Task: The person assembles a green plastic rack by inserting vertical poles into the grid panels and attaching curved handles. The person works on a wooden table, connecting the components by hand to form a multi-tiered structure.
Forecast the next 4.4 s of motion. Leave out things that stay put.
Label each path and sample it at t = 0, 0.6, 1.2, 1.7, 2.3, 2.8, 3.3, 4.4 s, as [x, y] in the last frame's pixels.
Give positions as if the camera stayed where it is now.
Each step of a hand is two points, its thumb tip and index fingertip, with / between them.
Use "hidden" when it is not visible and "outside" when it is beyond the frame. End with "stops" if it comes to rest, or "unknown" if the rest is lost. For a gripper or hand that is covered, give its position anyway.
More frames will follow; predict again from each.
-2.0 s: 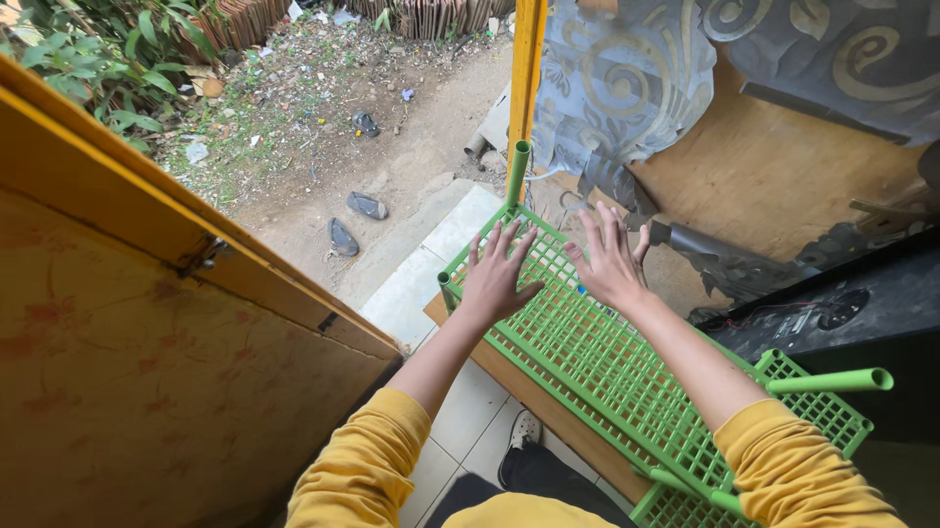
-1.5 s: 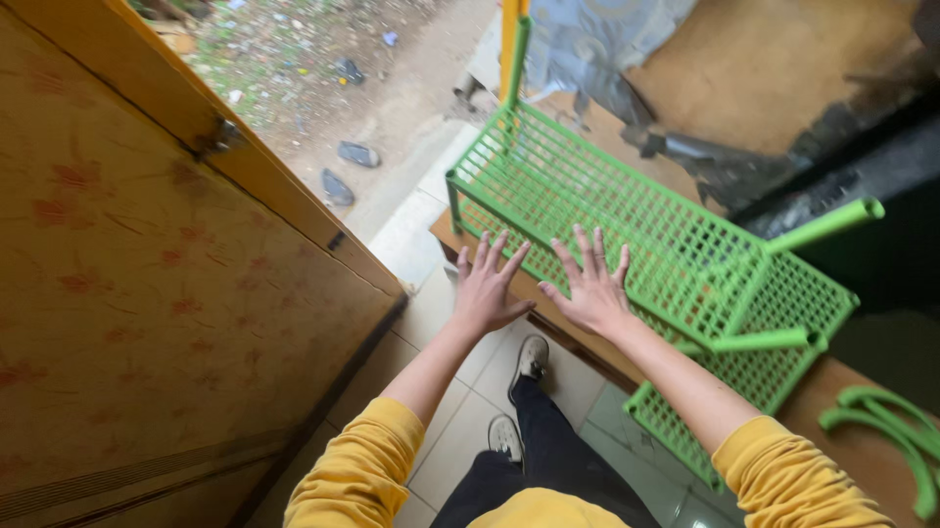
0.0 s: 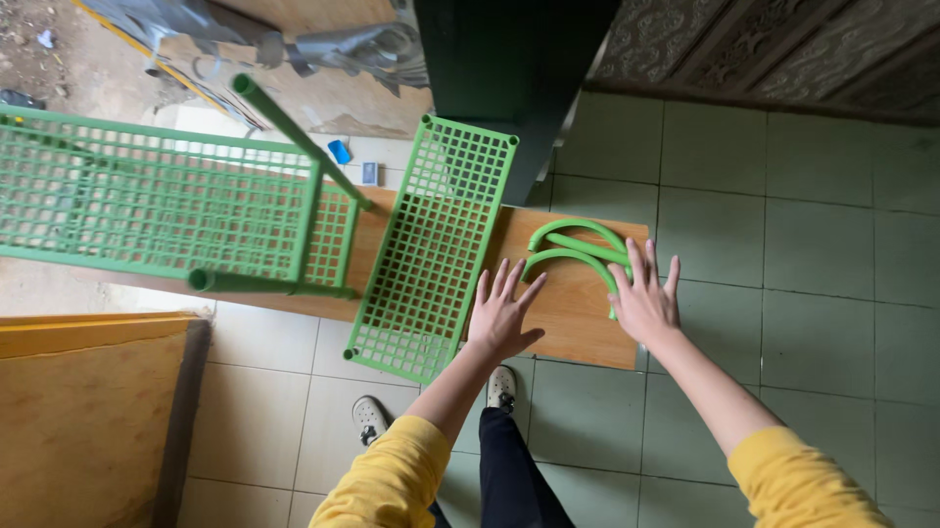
straight green plastic pole: [587, 248] [587, 248] [598, 246] [520, 302] [299, 399] [125, 410] [40, 327] outside
left hand: [540, 336]/[544, 274] [562, 299]/[563, 242] [558, 305]/[560, 248] [507, 345]/[495, 282] [306, 397]/[290, 375] [146, 418]/[126, 412] [91, 343]/[73, 337] outside
right hand: [612, 296]/[615, 266] [617, 261]/[623, 244] [627, 266]/[632, 252] [552, 307]/[555, 288] [331, 396]/[314, 376] [154, 411]/[148, 377] [32, 327]/[25, 300] outside

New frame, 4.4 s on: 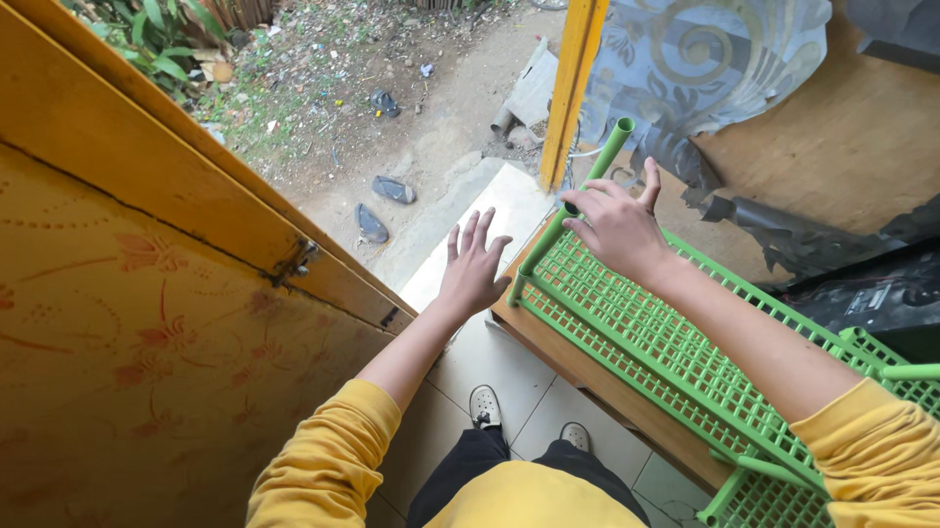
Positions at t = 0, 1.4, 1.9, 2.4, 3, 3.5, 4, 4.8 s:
straight green plastic pole: [546, 241] [526, 244] [519, 235] [515, 248] [516, 250] [503, 243] [501, 246] [496, 247]
left hand: [508, 282]/[507, 241] [533, 270]/[532, 234] [524, 257]/[530, 224] [531, 270]/[536, 235] [529, 272]/[535, 239] [482, 278]/[484, 246] stops
right hand: [567, 222]/[564, 197] [505, 202]/[523, 195] [491, 184]/[496, 185] [509, 214]/[506, 213] [509, 206]/[506, 200] [494, 200]/[492, 191] [502, 200]/[498, 195] [501, 205]/[498, 199]

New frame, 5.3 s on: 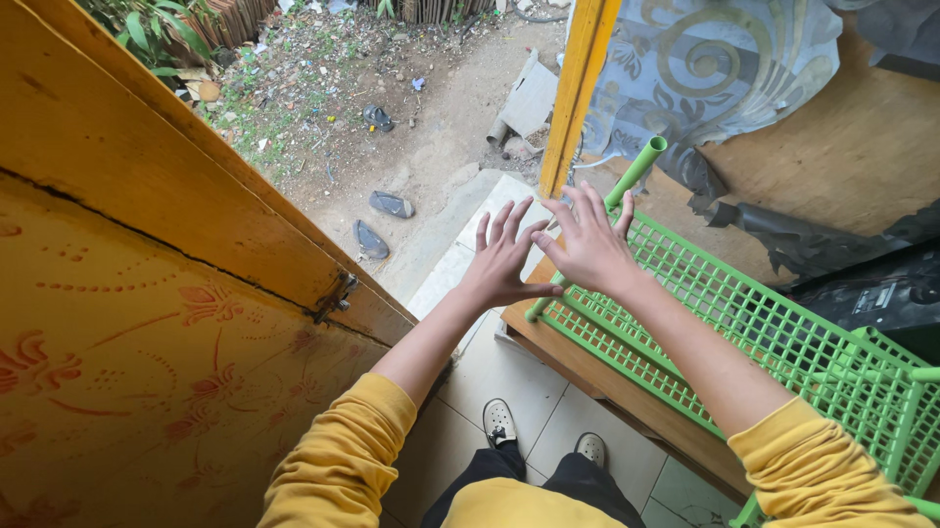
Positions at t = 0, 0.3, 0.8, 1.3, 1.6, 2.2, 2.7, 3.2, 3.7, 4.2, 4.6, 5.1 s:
green plastic grid panel: [855, 447] [855, 447] [855, 447] [855, 447] [855, 447] [855, 447] [855, 447] [855, 447] [855, 447] [851, 457] [855, 469] [872, 496]
left hand: [560, 296]/[543, 222] [594, 294]/[578, 206] [799, 396]/[813, 297] outside outside outside outside outside outside outside outside outside
right hand: [538, 236]/[546, 201] [604, 215]/[601, 193] [808, 337]/[812, 293] outside outside outside outside outside outside/[855, 497] outside/[832, 489] outside/[836, 504] outside

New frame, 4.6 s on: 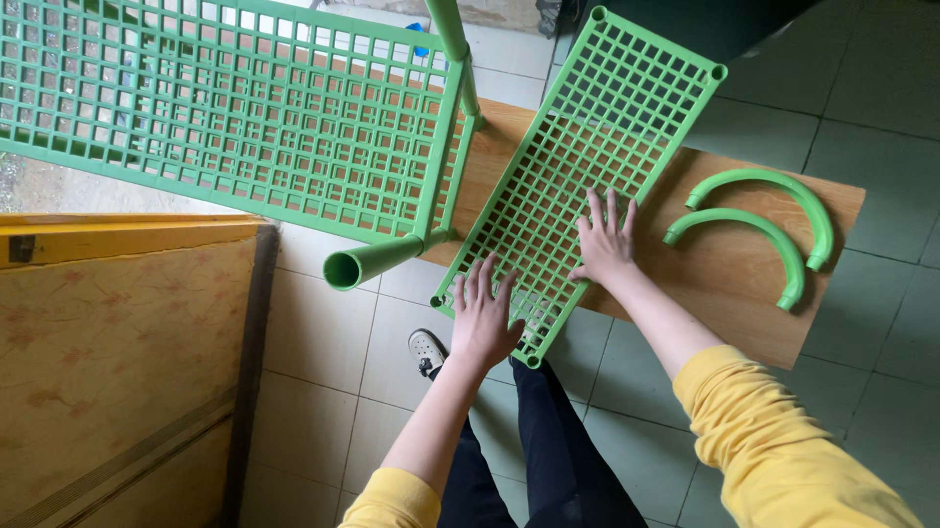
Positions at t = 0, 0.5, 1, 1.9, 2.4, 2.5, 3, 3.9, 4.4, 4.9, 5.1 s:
green plastic grid panel: [579, 188] [590, 210] [571, 263] [518, 337] [428, 383] [415, 392] [343, 427] [143, 404] outside outside outside
left hand: [521, 324]/[514, 270] [520, 332]/[510, 275] [515, 364]/[503, 303] [449, 430]/[442, 373] [360, 466]/[362, 396] [339, 470]/[344, 403] [249, 494]/[262, 431] outside/[37, 421] outside outside outside
right hand: [572, 279]/[586, 228] [567, 299]/[591, 247] [541, 341]/[578, 286] [477, 418]/[519, 366] [460, 416]/[455, 379] [477, 411]/[452, 376] [447, 440]/[405, 400] [284, 406]/[227, 363] [175, 232]/[56, 163] [181, 47]/outside [219, 15]/outside

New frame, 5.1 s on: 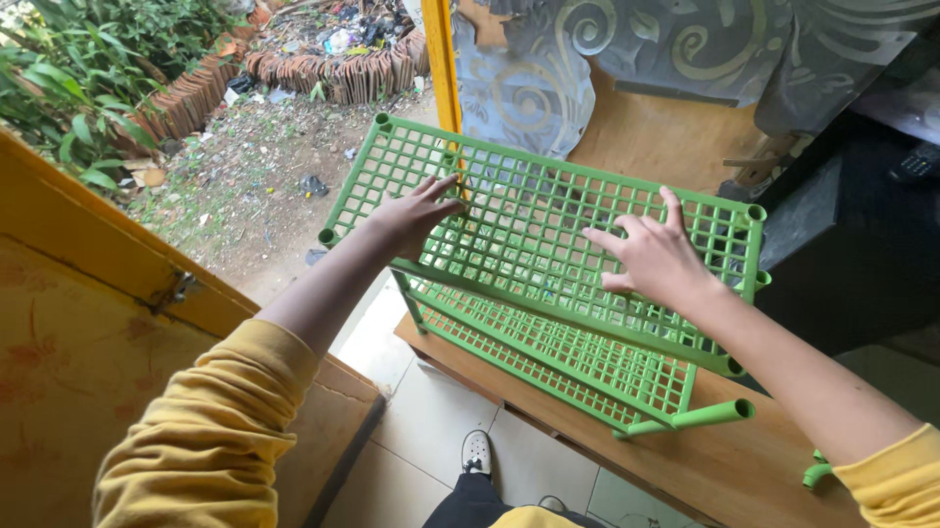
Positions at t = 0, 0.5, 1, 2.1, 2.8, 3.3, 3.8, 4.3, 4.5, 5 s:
green plastic grid panel: [546, 241] [577, 253] [571, 260] [529, 260] [551, 272] [561, 273] stops
left hand: [410, 253]/[461, 207] [448, 252]/[505, 214] [444, 257]/[499, 226] [738, 293]/[742, 247] [749, 299]/[741, 246] [753, 296]/[750, 244] [759, 298]/[760, 247] [760, 304]/[760, 253] stops
right hand: [604, 285]/[586, 232] [636, 298]/[619, 246] [628, 300]/[612, 251] [776, 297]/[773, 250] [757, 288]/[756, 256] [768, 281]/[766, 251] [774, 285]/[772, 254] [768, 295]/[772, 259] [768, 291]/[778, 254] [767, 295]/[780, 257]

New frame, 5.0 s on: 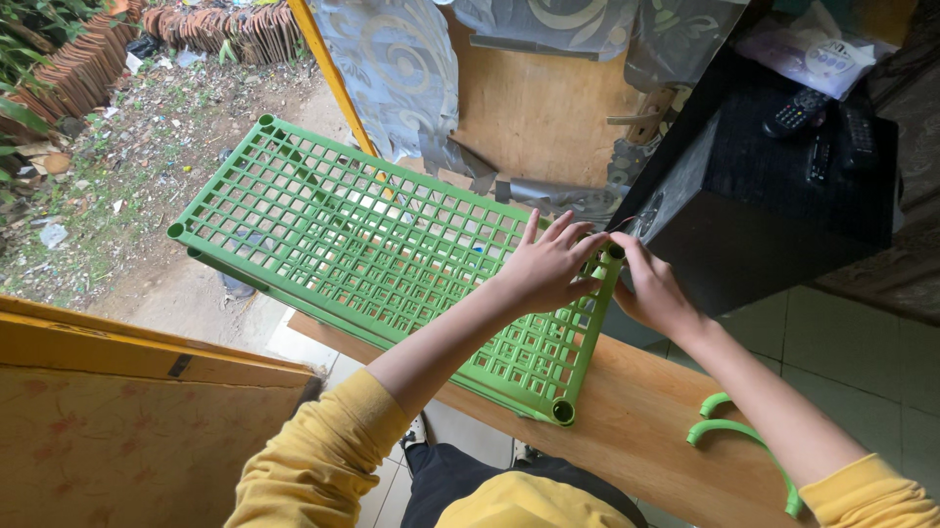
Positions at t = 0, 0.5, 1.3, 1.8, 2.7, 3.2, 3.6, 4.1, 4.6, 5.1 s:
green plastic grid panel: [401, 267] [401, 267] [400, 266] [399, 265] [400, 269] [388, 268] [395, 285] [392, 296] [391, 293] [399, 283]
left hand: [600, 287]/[604, 232] [600, 286]/[604, 231] [600, 288]/[605, 233] [603, 286]/[607, 233] [601, 294]/[604, 244] [583, 304]/[590, 258] [547, 370]/[548, 322] [518, 440]/[517, 400] [515, 434]/[524, 403] [523, 432]/[521, 399]
right hand: [609, 272]/[613, 233] [614, 274]/[613, 235] [608, 278]/[614, 233] [610, 278]/[620, 236] [624, 291]/[616, 235] [618, 296]/[606, 237] [565, 398]/[554, 377] [566, 458]/[554, 430] [551, 447]/[554, 430] [540, 405]/[534, 347]

